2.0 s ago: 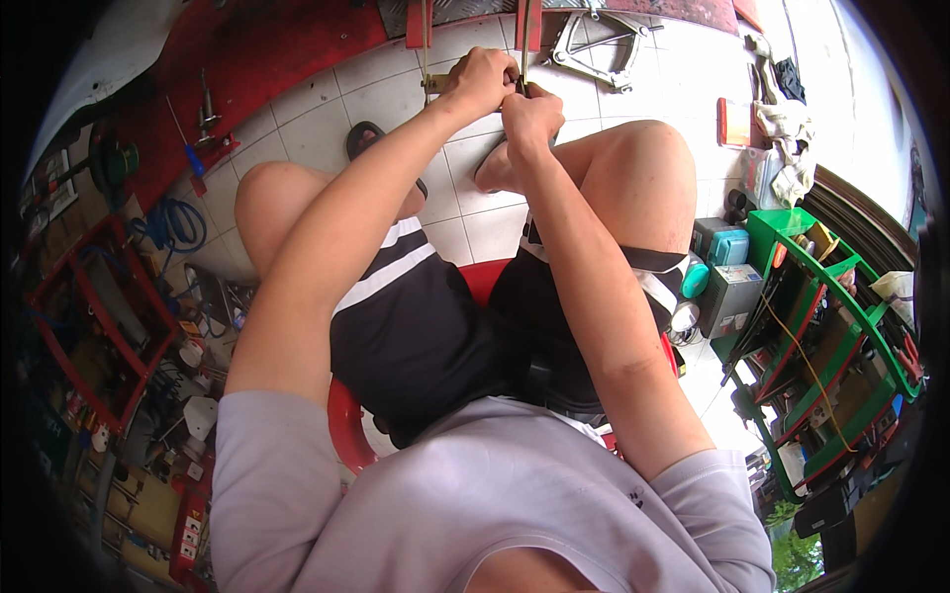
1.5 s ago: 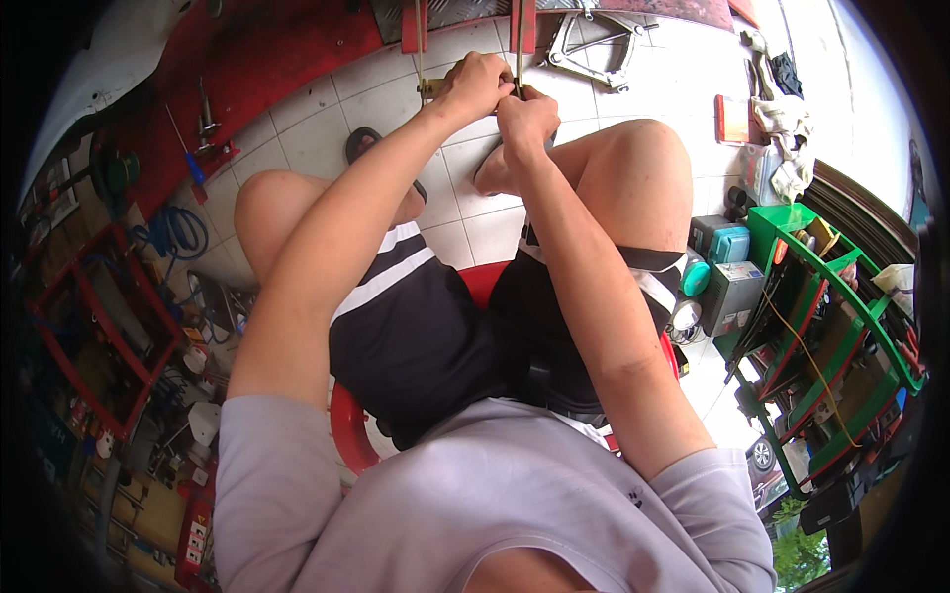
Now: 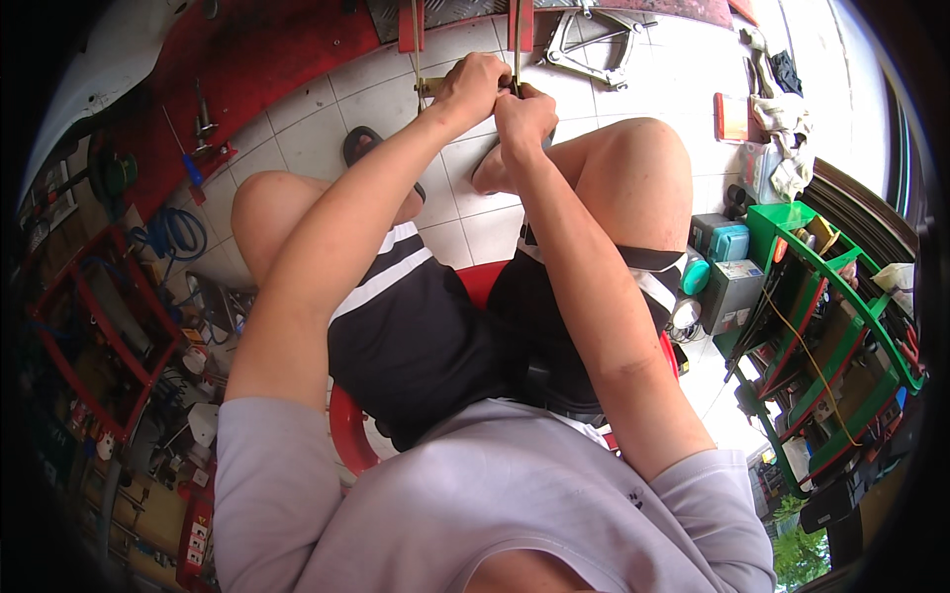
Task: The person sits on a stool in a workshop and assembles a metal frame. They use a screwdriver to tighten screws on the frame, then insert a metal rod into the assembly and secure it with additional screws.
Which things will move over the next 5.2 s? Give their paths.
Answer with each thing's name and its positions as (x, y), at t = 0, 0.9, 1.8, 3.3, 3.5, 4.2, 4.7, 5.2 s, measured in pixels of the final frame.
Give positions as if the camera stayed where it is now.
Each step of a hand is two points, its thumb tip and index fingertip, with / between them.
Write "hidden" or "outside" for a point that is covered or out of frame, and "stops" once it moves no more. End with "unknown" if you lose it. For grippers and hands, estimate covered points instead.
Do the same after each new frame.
right hand: (505, 94)/(510, 93) (505, 89)/(512, 93) (506, 89)/(516, 92) (513, 100)/(513, 94) (542, 87)/(523, 93) (556, 79)/(522, 92) stops

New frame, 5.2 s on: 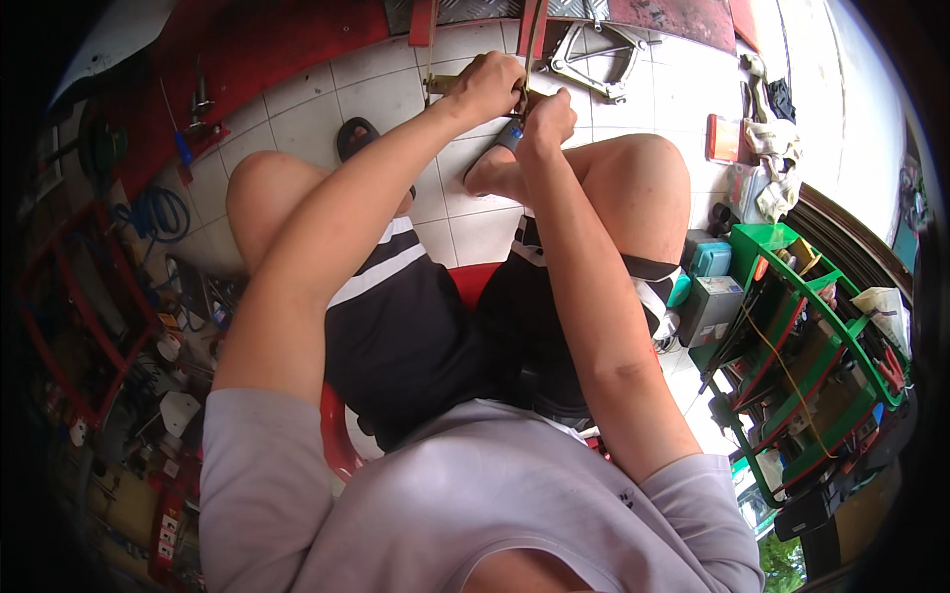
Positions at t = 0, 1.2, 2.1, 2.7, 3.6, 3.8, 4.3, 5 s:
brass-colored metal frame: (477, 87) (473, 103) (510, 40) (501, 93) (493, 76) (500, 89) (525, 79) (483, 117)
left hand: (514, 90)/(512, 86) (391, 13)/(375, 26) (429, 9)/(500, 17) (413, 35)/(468, 61) (402, 9)/(468, 21) (408, 13)/(477, 29) (424, 2)/(501, 30) (438, 61)/(443, 81)
right hand: (563, 93)/(527, 98) (522, 93)/(519, 106) (605, 22)/(585, 38) outside outside outside outside outside

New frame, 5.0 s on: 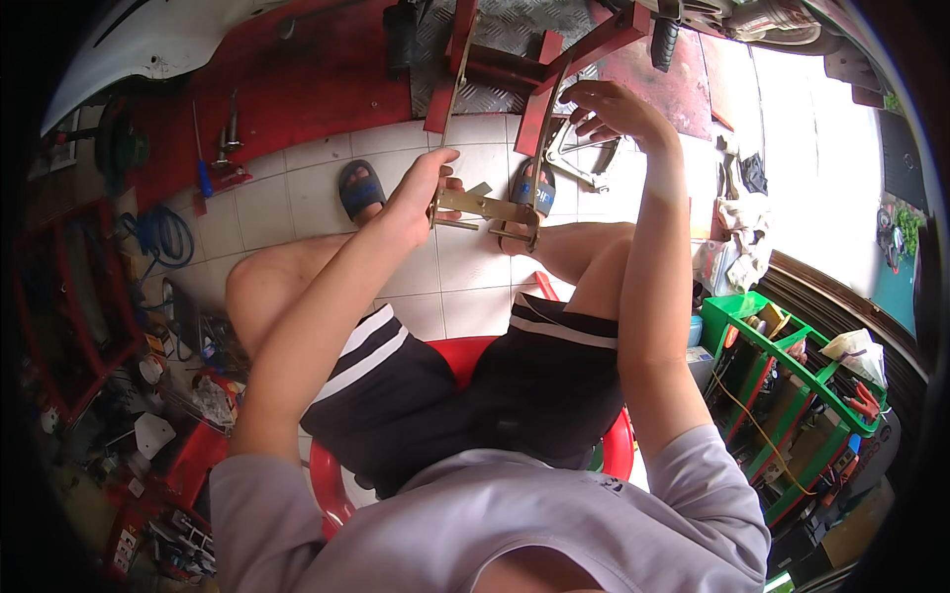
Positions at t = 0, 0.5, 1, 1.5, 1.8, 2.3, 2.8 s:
brass-colored metal frame: (487, 208) (484, 201) (514, 202) (509, 167) (518, 165) (514, 175) (523, 192)
left hand: (456, 155)/(456, 171) (470, 155)/(459, 171) (494, 165)/(505, 182) (464, 121)/(492, 148) (456, 125)/(489, 142) (474, 141)/(487, 157) (466, 146)/(482, 162)
right hand: (573, 94)/(563, 99) (597, 81)/(585, 84) (609, 61)/(604, 54) (607, 62)/(599, 57) (603, 61)/(597, 54) (619, 65)/(619, 78) (503, 170)/(505, 180)

